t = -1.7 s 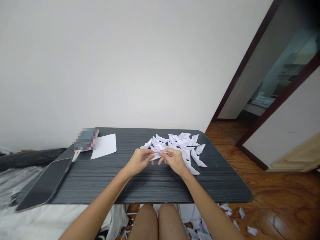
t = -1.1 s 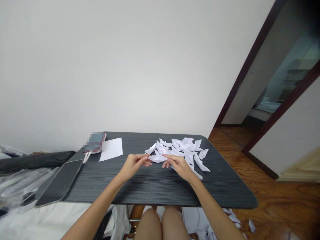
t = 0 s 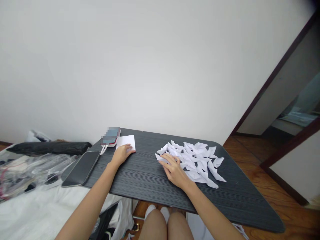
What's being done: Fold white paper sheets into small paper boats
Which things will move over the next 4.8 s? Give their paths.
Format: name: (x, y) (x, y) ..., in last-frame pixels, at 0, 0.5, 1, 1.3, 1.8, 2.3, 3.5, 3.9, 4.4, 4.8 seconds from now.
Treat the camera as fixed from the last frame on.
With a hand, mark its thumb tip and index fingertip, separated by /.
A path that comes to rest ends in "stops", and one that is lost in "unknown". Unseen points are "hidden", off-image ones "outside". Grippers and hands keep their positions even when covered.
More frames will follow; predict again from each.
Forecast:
white paper sheet: (126, 143) (126, 143) (156, 143) (163, 157) (171, 141) (176, 145) (176, 143) (174, 139) (166, 135) (179, 141)
left hand: (135, 150)/(133, 148) (132, 148)/(133, 148) (148, 147)/(150, 147) (170, 144)/(171, 147) (171, 133)/(171, 135) (173, 137)/(175, 137) (169, 135)/(170, 138) (167, 132)/(168, 136) (158, 129)/(159, 132) (171, 134)/(170, 130)
right hand: (166, 166)/(158, 163) (175, 162)/(168, 159) (175, 160)/(170, 151) (176, 155)/(173, 148) (181, 137)/(180, 137) (181, 139)/(180, 140) (179, 141)/(177, 143) (179, 143)/(178, 147) (183, 141)/(179, 143) (184, 141)/(181, 145)

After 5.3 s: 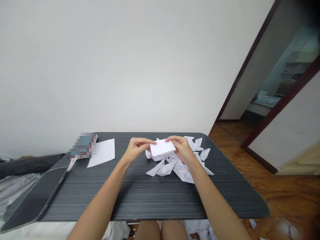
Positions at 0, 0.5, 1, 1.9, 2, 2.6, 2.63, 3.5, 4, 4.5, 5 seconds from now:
white paper sheet: (162, 147) (156, 138) (162, 142) (162, 149) (161, 149) (160, 152) (160, 153) (166, 149) (168, 149) (163, 149) (163, 147)
left hand: (151, 145)/(155, 144) (153, 139)/(153, 131) (157, 143)/(158, 133) (159, 145)/(159, 141) (158, 144)/(159, 142) (155, 142)/(155, 147) (154, 142)/(154, 147) (164, 149)/(164, 158) (159, 145)/(161, 148) (158, 144)/(158, 147) (157, 142)/(159, 145)
right hand: (168, 141)/(166, 142) (168, 139)/(168, 133) (169, 139)/(169, 139) (166, 142)/(167, 138) (166, 142)/(166, 140) (164, 144)/(164, 142) (164, 144)/(164, 142) (167, 140)/(168, 140) (168, 138)/(167, 137) (165, 142)/(161, 139) (163, 145)/(158, 141)

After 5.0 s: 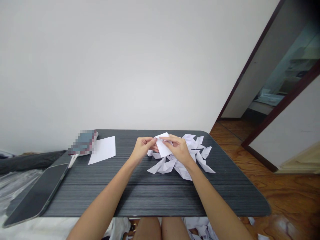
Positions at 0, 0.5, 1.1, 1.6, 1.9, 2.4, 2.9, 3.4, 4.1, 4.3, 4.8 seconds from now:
white paper sheet: (164, 145) (163, 146) (163, 147) (163, 149) (161, 146) (161, 138) (165, 140) (165, 139) (164, 141) (162, 140) (163, 137)
left hand: (158, 140)/(160, 143) (157, 138)/(160, 144) (157, 140)/(159, 147) (157, 142)/(156, 152) (153, 140)/(155, 147) (156, 140)/(160, 139) (159, 143)/(163, 141) (160, 144)/(162, 136) (161, 142)/(162, 134) (159, 140)/(160, 131) (158, 144)/(160, 140)
right hand: (164, 142)/(159, 139) (165, 146)/(156, 143) (164, 146)/(157, 141) (160, 148)/(158, 144) (161, 147)/(160, 148) (165, 141)/(162, 138) (167, 140)/(169, 143) (166, 140)/(170, 143) (164, 142)/(164, 135) (165, 141)/(162, 137) (163, 142)/(161, 137)

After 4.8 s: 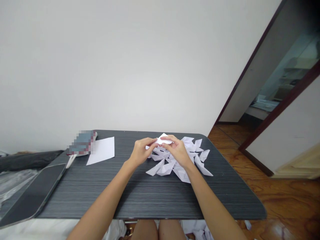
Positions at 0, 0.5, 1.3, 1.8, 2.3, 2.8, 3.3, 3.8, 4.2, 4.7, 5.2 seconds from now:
white paper sheet: (163, 139) (163, 140) (158, 144) (158, 157) (164, 180) (156, 204) (154, 196) (154, 197) (155, 198) (153, 199) (151, 198)
left hand: (158, 146)/(159, 142) (158, 144)/(159, 139) (156, 142)/(158, 134) (155, 161)/(162, 153) (161, 193)/(167, 173) (140, 207)/(155, 206) (150, 194)/(153, 183) (150, 193)/(152, 184) (152, 194)/(151, 188) (150, 191)/(151, 191) (133, 200)/(146, 198)
right hand: (163, 144)/(161, 139) (163, 143)/(162, 135) (160, 146)/(158, 145) (157, 158)/(157, 154) (162, 186)/(156, 181) (163, 212)/(150, 209) (159, 196)/(156, 184) (159, 196)/(157, 188) (160, 194)/(158, 191) (162, 195)/(160, 195) (171, 209)/(157, 201)

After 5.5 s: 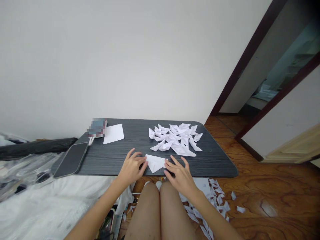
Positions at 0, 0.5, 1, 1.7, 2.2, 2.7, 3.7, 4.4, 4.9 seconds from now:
white paper sheet: (155, 163) (155, 169) (155, 174) (157, 156) (156, 160) (155, 160) (155, 160) (158, 161) (158, 156)
left hand: (146, 163)/(148, 162) (156, 166)/(157, 159) (156, 168)/(154, 165) (154, 157)/(154, 161) (151, 162)/(151, 165) (148, 162)/(147, 167) (147, 159)/(144, 163) (151, 168)/(153, 168) (155, 161)/(154, 161)
right hand: (167, 170)/(163, 167) (157, 168)/(159, 162) (158, 167)/(159, 166) (162, 158)/(160, 160) (163, 161)/(162, 165) (162, 162)/(164, 163) (164, 161)/(166, 163) (173, 170)/(165, 165) (174, 158)/(165, 153)

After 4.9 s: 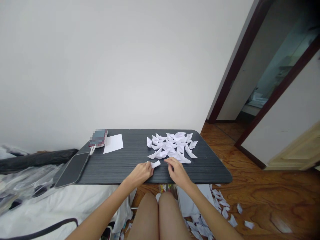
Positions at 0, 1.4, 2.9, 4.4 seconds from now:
white paper sheet: (155, 164) (156, 133) (160, 134) (160, 137)
left hand: (153, 169)/(152, 169) (154, 130)/(157, 132) (153, 134)/(155, 133) (154, 136)/(154, 135)
right hand: (170, 165)/(162, 161) (159, 132)/(157, 133) (165, 136)/(165, 137) (165, 134)/(164, 133)

